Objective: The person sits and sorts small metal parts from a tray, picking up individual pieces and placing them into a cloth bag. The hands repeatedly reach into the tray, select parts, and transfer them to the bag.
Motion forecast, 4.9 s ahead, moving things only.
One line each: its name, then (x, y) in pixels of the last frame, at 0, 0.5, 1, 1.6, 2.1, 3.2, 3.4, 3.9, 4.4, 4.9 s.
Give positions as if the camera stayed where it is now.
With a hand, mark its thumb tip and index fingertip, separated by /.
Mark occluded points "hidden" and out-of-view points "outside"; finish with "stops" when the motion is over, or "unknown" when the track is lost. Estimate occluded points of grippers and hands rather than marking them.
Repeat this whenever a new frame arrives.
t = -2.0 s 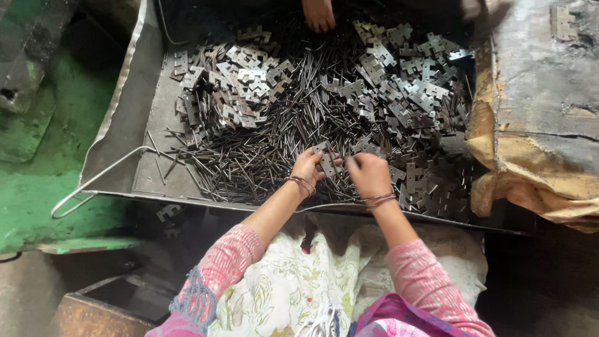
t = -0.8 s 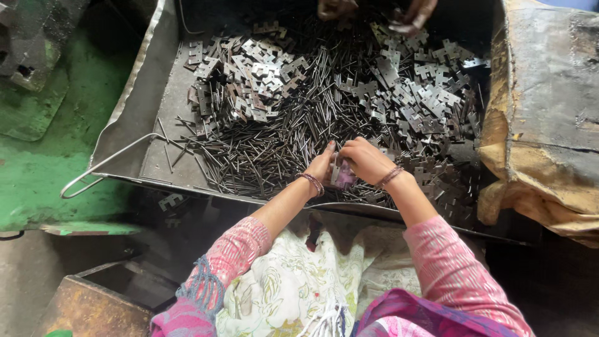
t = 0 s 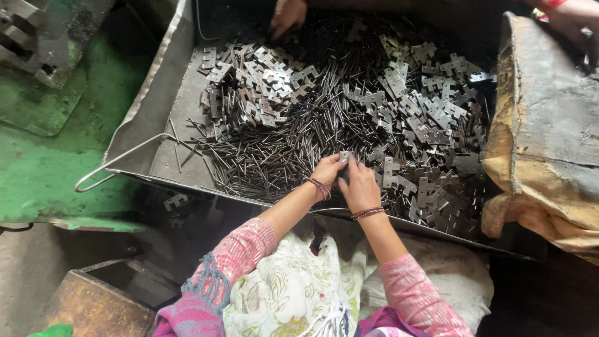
notched metal hinge leaf: (343, 159) (437, 136) (573, 143) (578, 151) (578, 151) (578, 151) (578, 151) hidden hidden hidden
notched metal hinge leaf: (348, 163) (444, 139) (581, 144) (588, 153) (588, 153) (588, 153) (588, 153) hidden hidden hidden
notched metal hinge leaf: hidden hidden hidden (313, 153) hidden hidden hidden hidden hidden (332, 169)
left hand: (346, 159)/(353, 158) (326, 151)/(329, 142) (273, 118)/(271, 119) (302, 166)/(307, 150) (334, 164)/(336, 157) (334, 180)/(336, 178) (338, 176)/(337, 175) (324, 164)/(323, 163) (316, 165)/(313, 164) (340, 170)/(343, 162)
right hand: (342, 181)/(353, 154) (444, 160)/(448, 138) (553, 167)/(553, 156) (398, 193)/(399, 175) (399, 194)/(401, 178) (387, 191)/(392, 178) (384, 189)/(392, 178) (384, 190)/(391, 179) (381, 190)/(391, 178) (379, 191)/(388, 163)

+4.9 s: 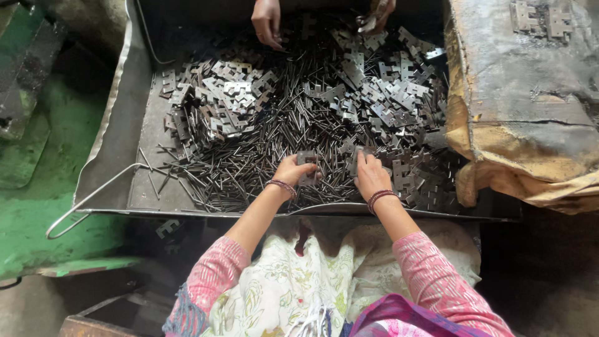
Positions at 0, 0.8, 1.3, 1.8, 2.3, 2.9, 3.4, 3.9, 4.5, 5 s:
notched metal hinge leaf: (307, 167) (303, 167) (301, 171) (300, 172) (305, 171) (300, 170) (315, 172) (544, 95) (517, 102) (517, 102)
notched metal hinge leaf: (358, 160) (352, 158) (350, 170) (338, 170) (318, 173) (315, 169) (326, 166) (557, 94) hidden hidden
notched metal hinge leaf: hidden hidden hidden hidden hidden hidden hidden hidden (237, 138) (251, 166)
left hand: (315, 166)/(316, 158) (314, 166)/(311, 151) (310, 157)/(309, 157) (306, 154)/(309, 156) (303, 148)/(318, 157) (309, 156)/(314, 152) (313, 155)/(325, 156) (247, 132)/(247, 126) (244, 153)/(245, 152) (258, 177)/(251, 167)
right hand: (358, 179)/(361, 150) (350, 175)/(361, 141) (353, 167)/(358, 147) (355, 173)/(333, 154) (325, 162)/(322, 157) (315, 174)/(317, 157) (324, 175)/(325, 154) (524, 114)/(528, 97) (473, 131)/(464, 119) (324, 187)/(325, 182)

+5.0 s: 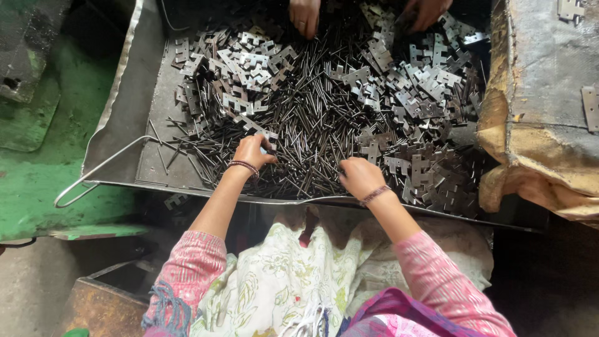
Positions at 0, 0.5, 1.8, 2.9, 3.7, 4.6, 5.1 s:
notched metal hinge leaf: (267, 148) (301, 132) (333, 148) (329, 141) (362, 139) (596, 102) (596, 102)
notched metal hinge leaf: hidden hidden (376, 145) (336, 139) (368, 140) outside outside
left hand: (274, 160)/(267, 148) (293, 145)/(290, 118) (335, 154)/(337, 138) (338, 151)/(337, 131) (341, 167)/(349, 134) (250, 131)/(263, 118) (252, 139)/(239, 141)
right hand: (343, 175)/(345, 170) (356, 160)/(360, 157) (374, 162)/(388, 150) (338, 150)/(342, 131) (371, 140)/(365, 129) (459, 159)/(455, 139) (401, 174)/(400, 158)

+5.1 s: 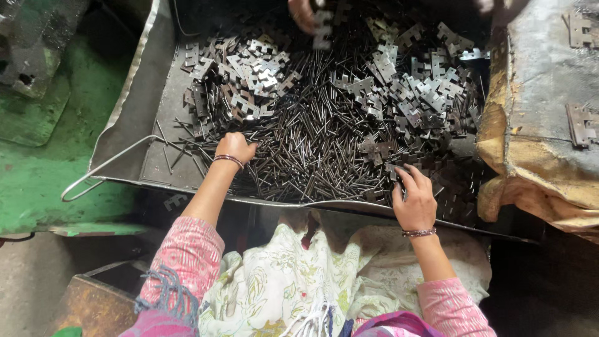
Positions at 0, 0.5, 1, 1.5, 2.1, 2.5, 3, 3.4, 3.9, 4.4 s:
notched metal hinge leaf: hidden hidden hidden (331, 164) (332, 161) (336, 158) (332, 156) (335, 156) (328, 147) (326, 149)
notched metal hinge leaf: hidden hidden hidden hidden hidden hidden hidden (379, 143) (330, 145) (335, 153)
left hand: (254, 145)/(241, 147) (272, 128)/(278, 124) (279, 120)/(285, 115) (327, 148)/(328, 138) (327, 147)/(326, 136) (328, 144)/(330, 134) (323, 140)/(328, 131) (324, 139)/(329, 130) (320, 135)/(330, 128) (317, 134)/(329, 126)
right hand: (398, 185)/(397, 169) (398, 184)/(399, 167) (395, 185)/(395, 172) (387, 155)/(386, 147) (385, 163)/(386, 151) (349, 158)/(352, 154) (362, 150)/(366, 151) (378, 152)/(388, 144) (334, 162)/(331, 151) (334, 170)/(329, 147)

